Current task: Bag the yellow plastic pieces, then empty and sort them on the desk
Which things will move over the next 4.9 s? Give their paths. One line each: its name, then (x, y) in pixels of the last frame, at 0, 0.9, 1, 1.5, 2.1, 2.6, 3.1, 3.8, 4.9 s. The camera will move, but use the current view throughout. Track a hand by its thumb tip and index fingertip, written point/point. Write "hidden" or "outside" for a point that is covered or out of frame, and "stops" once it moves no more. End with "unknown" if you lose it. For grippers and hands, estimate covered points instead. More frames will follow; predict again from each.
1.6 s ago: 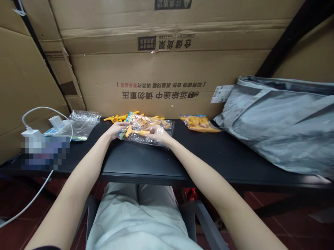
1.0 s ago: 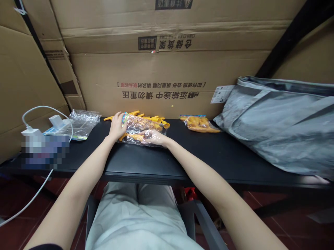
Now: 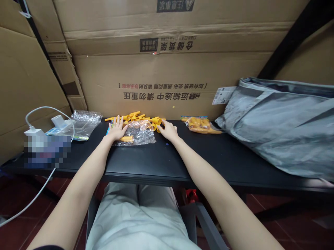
clear plastic bag with colorful header: (135, 134) (135, 134) (135, 134) (133, 134) (136, 137) stops
yellow T-shaped plastic piece: (157, 123) (168, 117) (170, 113) (151, 130) (144, 136) (141, 137) (135, 133) (133, 132) (132, 133)
left hand: (127, 125)/(122, 117) (128, 127)/(124, 119) (128, 127)/(124, 119) (127, 127)/(122, 119) (130, 126)/(127, 119) (134, 126)/(131, 119) unknown
right hand: (158, 126)/(160, 121) (168, 120)/(170, 116) (171, 117)/(173, 113) (157, 125)/(158, 122) (149, 138)/(151, 135) (145, 141)/(144, 137) (142, 136)/(140, 136) (141, 137)/(141, 131) (136, 143)/(134, 143)

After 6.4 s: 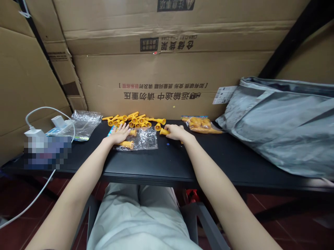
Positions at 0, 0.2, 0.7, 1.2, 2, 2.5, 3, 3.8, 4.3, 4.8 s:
yellow T-shaped plastic piece: (166, 132) (159, 133) (151, 134) (147, 133) (147, 133) (137, 130) (138, 130) (140, 132) stops
left hand: (131, 129)/(130, 125) (131, 129)/(130, 125) (131, 129)/(130, 125) (132, 128)/(131, 132) (130, 126)/(130, 130) (127, 122)/(130, 124) (127, 121)/(130, 123) (129, 126)/(131, 134) stops
right hand: (168, 136)/(163, 133) (159, 138)/(154, 133) (154, 137)/(154, 137) (154, 136)/(153, 136) (153, 136)/(153, 136) (148, 134)/(143, 129) (147, 135)/(145, 132) (163, 125)/(160, 120) (160, 130)/(157, 124) (163, 129)/(162, 122)

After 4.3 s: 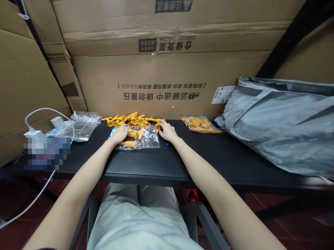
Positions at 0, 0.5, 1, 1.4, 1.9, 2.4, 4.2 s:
yellow T-shaped plastic piece: (157, 121) (158, 120) (158, 120) (157, 120) (173, 114) (157, 135) (138, 137)
left hand: (129, 126)/(131, 132) (129, 126)/(131, 132) (129, 126)/(131, 132) (129, 127)/(132, 133) (129, 126)/(131, 132) (129, 127)/(131, 132) (123, 123)/(122, 123)
right hand: (160, 131)/(156, 125) (162, 129)/(161, 122) (164, 126)/(162, 117) (161, 123)/(161, 120) (169, 110)/(173, 108) (153, 138)/(154, 136) (145, 137)/(145, 137)

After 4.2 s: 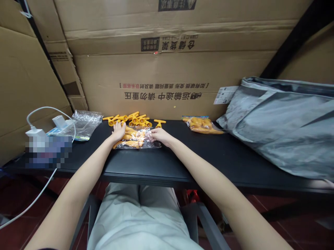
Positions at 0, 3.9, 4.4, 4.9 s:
yellow T-shaped plastic piece: (159, 124) (147, 135) (147, 136) (148, 138)
left hand: (125, 122)/(123, 122) (129, 122)/(127, 121) (137, 130)/(132, 119) (137, 130)/(133, 120)

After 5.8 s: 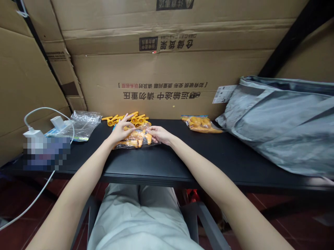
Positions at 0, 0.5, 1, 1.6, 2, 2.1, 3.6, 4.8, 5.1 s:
clear plastic bag with colorful header: (137, 138) (134, 139) (134, 140) (134, 139) (134, 139) (134, 139) (135, 140) (148, 146) (150, 143)
yellow T-shaped plastic piece: (127, 143) (125, 145) (125, 145) (125, 145) (125, 145) (125, 145) (124, 146) (157, 151) (158, 148)
yellow T-shaped plastic piece: (143, 138) (140, 139) (139, 139) (140, 138) (139, 139) (139, 139) (134, 140) (148, 143) (149, 141)
left hand: (135, 128)/(134, 130) (133, 124)/(133, 126) (132, 125)/(131, 121) (120, 118)/(124, 119) (122, 119)/(125, 121) (122, 118)/(124, 121) (127, 125)/(126, 122) (140, 135)/(137, 138) (140, 133)/(138, 131)
right hand: (144, 130)/(146, 132) (141, 133)/(143, 135) (141, 136)/(142, 135) (142, 134)/(145, 134) (140, 136)/(142, 135) (140, 136)/(141, 134) (146, 134)/(148, 137) (162, 135)/(168, 136) (163, 123)/(167, 123)

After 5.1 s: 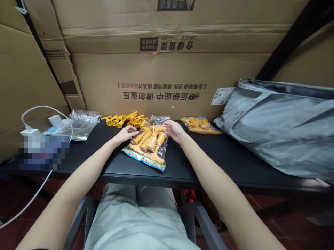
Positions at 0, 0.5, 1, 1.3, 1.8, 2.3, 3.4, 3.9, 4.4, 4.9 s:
yellow T-shaped plastic piece: (141, 142) (137, 148) (136, 145) (138, 147) stops
yellow T-shaped plastic piece: (139, 137) (133, 143) stops
left hand: (139, 132)/(137, 131) (137, 129)/(135, 129) (134, 128)/(133, 127) (134, 131)/(135, 127) (132, 133)/(133, 130) (132, 132)/(130, 131) (133, 133)/(132, 131) (133, 128)/(132, 128) (132, 123)/(131, 125) (133, 133)/(133, 132)
right hand: (161, 123)/(166, 124) (151, 127)/(155, 128) (151, 128)/(154, 128) (154, 131)/(152, 128) (154, 132)/(155, 130) (155, 132)/(156, 131) (156, 133)/(157, 131) (155, 132)/(158, 129) (156, 127)/(159, 128) (160, 133)/(161, 132)

